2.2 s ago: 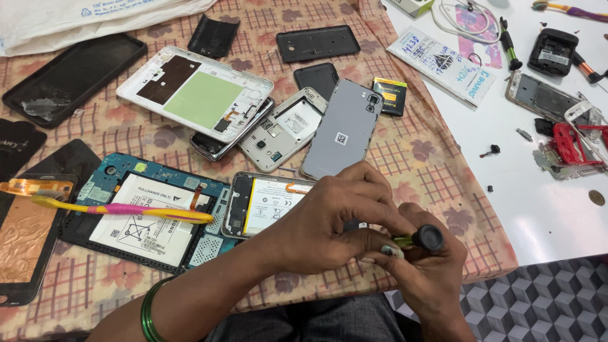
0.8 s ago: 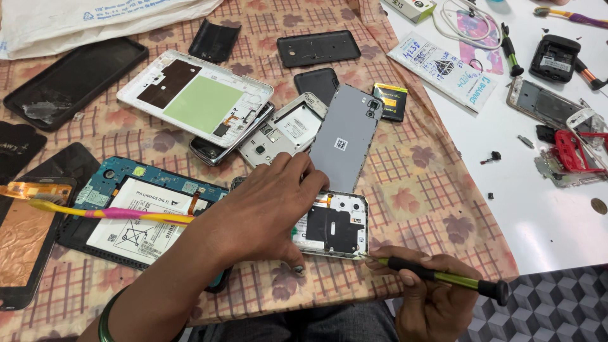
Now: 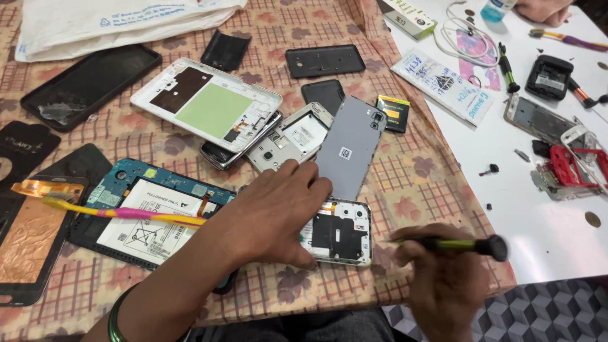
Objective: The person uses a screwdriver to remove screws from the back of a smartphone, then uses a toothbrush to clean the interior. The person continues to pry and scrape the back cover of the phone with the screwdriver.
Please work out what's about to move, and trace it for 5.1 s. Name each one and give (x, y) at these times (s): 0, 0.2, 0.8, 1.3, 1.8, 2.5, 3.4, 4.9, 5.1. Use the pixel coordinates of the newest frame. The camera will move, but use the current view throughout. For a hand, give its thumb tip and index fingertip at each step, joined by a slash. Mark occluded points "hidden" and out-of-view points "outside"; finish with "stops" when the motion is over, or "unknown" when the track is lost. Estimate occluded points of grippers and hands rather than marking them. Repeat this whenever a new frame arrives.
black and green screwdriver: (448, 245) (407, 197) (380, 203) (373, 196) (407, 215) (331, 207) stops
yellow and pink toothbrush: (125, 213) (125, 213) (125, 213) (125, 213) (234, 205) (312, 235) (400, 194) (381, 255) (377, 259)
grey phone back cover: (348, 148) (348, 148) (348, 148) (348, 148) (348, 148) (348, 148) (371, 163) (336, 247) (338, 251)
opened smartphone with white battery: (313, 230) (322, 236) (342, 267) (339, 252) (354, 288) stops
left hand: (301, 263)/(320, 195) (313, 266)/(329, 202) (313, 293)/(355, 227) (315, 279)/(348, 218) (234, 220)/(236, 185) (295, 249)/(302, 241) (363, 197)/(327, 165) (307, 242)/(300, 221) (308, 247)/(301, 224)
right hand: (419, 239)/(425, 229) (410, 214)/(411, 185) (391, 220)/(391, 201) (381, 214)/(383, 193) (434, 227)/(437, 206) (398, 217)/(380, 208) (400, 207)/(399, 206) (396, 281)/(388, 255) (380, 285)/(373, 253)

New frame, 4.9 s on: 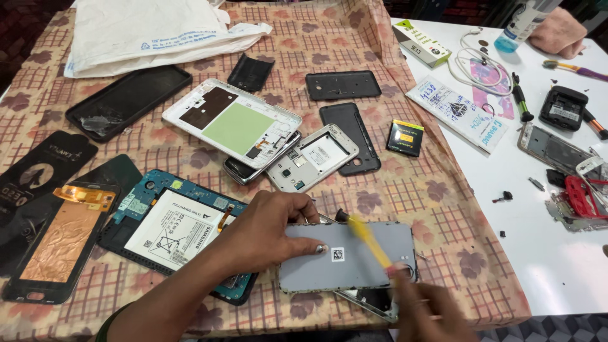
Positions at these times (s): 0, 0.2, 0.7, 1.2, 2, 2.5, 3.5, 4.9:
black and green screwdriver: (341, 217) (341, 217) (341, 217) (341, 217) (341, 217) (366, 228) (317, 291) (464, 295)
yellow and pink toothbrush: (389, 268) (386, 272) (379, 277) (382, 291) (395, 204) (411, 190) stops
grey phone back cover: (347, 256) (349, 259) (348, 258) (344, 253) (317, 265) (314, 261) (284, 151) (315, 272)
left hand: (318, 251)/(311, 231) (319, 256)/(312, 234) (319, 255)/(311, 232) (314, 247)/(309, 226) (300, 226)/(299, 208) (299, 225)/(296, 202) (207, 131)/(220, 128) (306, 261)/(298, 213)
right hand: (404, 295)/(396, 268) (388, 298)/(381, 266) (386, 302)/(378, 273) (401, 290)/(398, 270) (395, 210)/(394, 190) (397, 244)/(385, 224) (355, 317)/(341, 296) (430, 289)/(435, 280)

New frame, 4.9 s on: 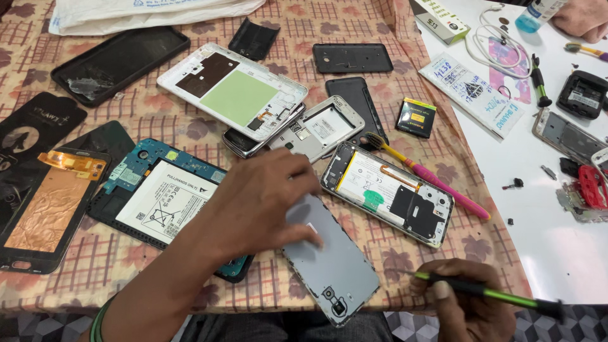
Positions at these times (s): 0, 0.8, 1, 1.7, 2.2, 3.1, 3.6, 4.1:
black and green screwdriver: (480, 290) (440, 291) (423, 303) (400, 311) (397, 313) (392, 310) stops
grey phone back cover: (325, 256) (337, 268) (335, 268) stops
left hand: (316, 246)/(310, 195) (320, 284)/(322, 244) (320, 287)/(323, 245) (318, 293)/(331, 249) stops
right hand: (441, 280)/(446, 272) (399, 276)/(397, 261) (394, 287)/(397, 269) (384, 302)/(384, 275) (382, 301)/(386, 280) (379, 299)/(380, 279) (383, 299)/(384, 281) (378, 295)/(378, 279)

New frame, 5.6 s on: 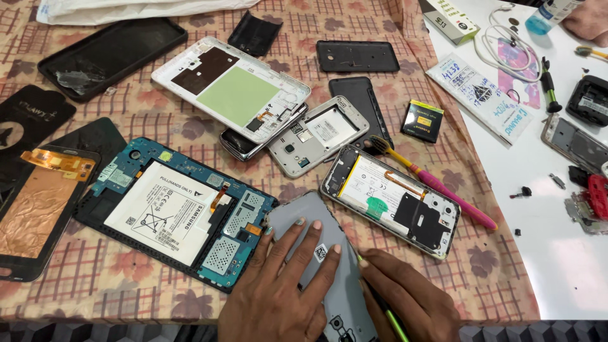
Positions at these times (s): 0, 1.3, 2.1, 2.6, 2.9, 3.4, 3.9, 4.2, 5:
black and green screwdriver: (384, 306) (389, 311) (386, 305) (386, 299) (379, 297) (380, 298) (381, 297) (386, 302) (372, 294)
right hand: (365, 283)/(363, 267) (366, 288)/(369, 271) (362, 279)/(366, 264) (362, 277)/(365, 260) (356, 271)/(356, 253) (356, 274)/(357, 254) (357, 273)/(359, 255) (359, 271)/(362, 255) (353, 270)/(355, 252)

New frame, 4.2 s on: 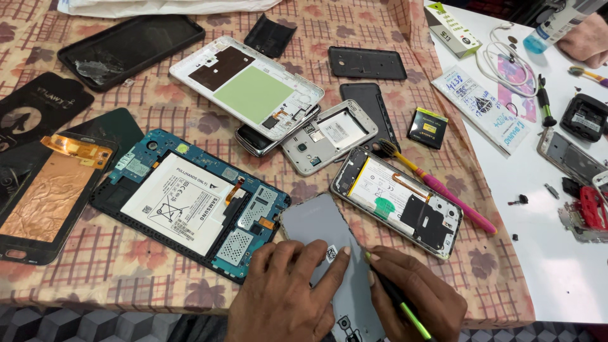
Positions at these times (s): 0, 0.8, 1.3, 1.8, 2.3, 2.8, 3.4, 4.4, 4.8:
black and green screwdriver: (398, 299) (384, 291) (386, 292) (390, 297) (391, 304) (387, 302) (390, 293) (389, 297) (390, 299)

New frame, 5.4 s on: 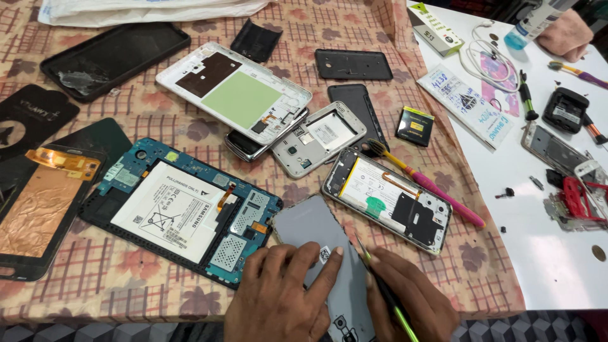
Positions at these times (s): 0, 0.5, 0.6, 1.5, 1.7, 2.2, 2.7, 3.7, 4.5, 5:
black and green screwdriver: (392, 299) (389, 306) (389, 305) (393, 302) (392, 305) (391, 301) (387, 303) (424, 302) (369, 253) (398, 264)
right hand: (371, 275)/(374, 260) (369, 283)/(374, 266) (368, 282)/(374, 265) (368, 276)/(375, 260) (366, 279)/(372, 264) (371, 275)/(377, 259) (364, 271)/(372, 261) (397, 270)/(395, 255) (360, 246)/(349, 228) (380, 250)/(373, 236)

